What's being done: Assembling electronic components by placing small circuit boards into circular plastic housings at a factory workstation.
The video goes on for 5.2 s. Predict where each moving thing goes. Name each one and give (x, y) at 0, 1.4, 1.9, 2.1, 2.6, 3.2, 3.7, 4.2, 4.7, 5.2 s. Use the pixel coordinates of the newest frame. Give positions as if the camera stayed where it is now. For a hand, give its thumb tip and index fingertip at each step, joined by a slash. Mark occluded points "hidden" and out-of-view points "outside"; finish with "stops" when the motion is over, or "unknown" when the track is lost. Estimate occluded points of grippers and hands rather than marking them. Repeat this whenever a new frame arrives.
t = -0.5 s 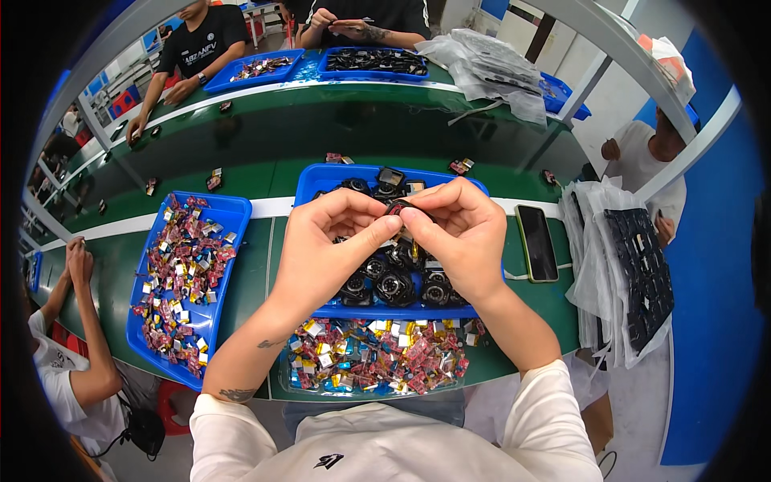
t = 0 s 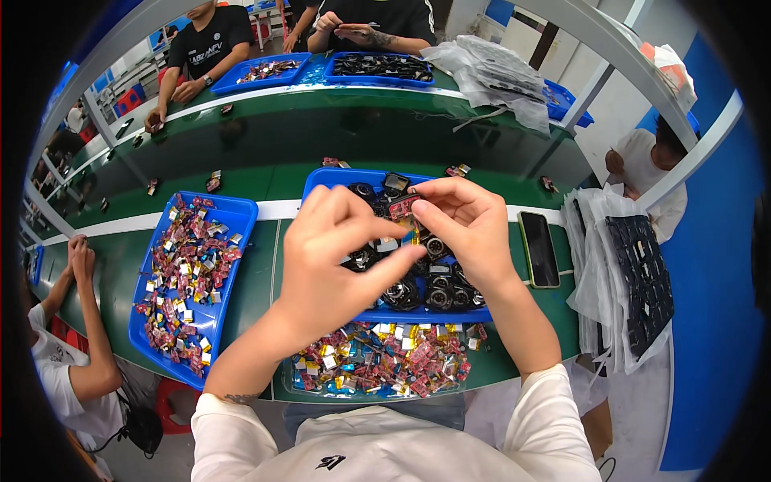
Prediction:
black housing with red circuit board and yellow battery: (405, 207) (464, 179) (462, 180) (459, 182) (455, 179) (443, 184) (433, 191) (393, 223) (390, 273) (421, 279)
left hand: (406, 247)/(394, 230) (431, 344)/(397, 345) (408, 417)/(369, 416) (429, 427)/(396, 427) (426, 432)/(400, 433) (438, 430)/(417, 435) (421, 324)/(407, 321) (381, 236)/(377, 228) (383, 270)/(379, 267) (394, 281)/(389, 270)
right hand: (416, 208)/(412, 190) (478, 175)/(477, 161) (476, 177)/(473, 161) (471, 176)/(470, 160) (465, 174)/(468, 156) (455, 177)/(455, 163) (442, 183)/(442, 169) (405, 226)/(403, 202) (408, 288)/(400, 275) (428, 283)/(422, 277)

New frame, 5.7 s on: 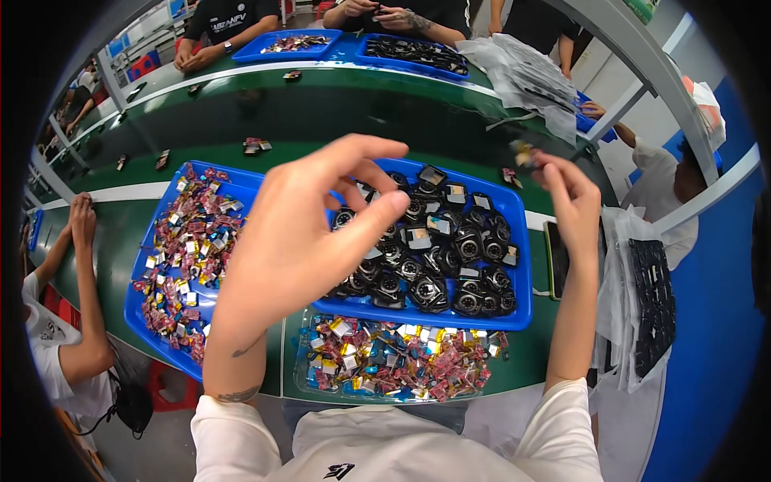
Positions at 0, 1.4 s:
left hand: (394, 202)/(399, 151) (330, 153)/(311, 136)
right hand: (547, 169)/(540, 162) (544, 188)/(542, 180)

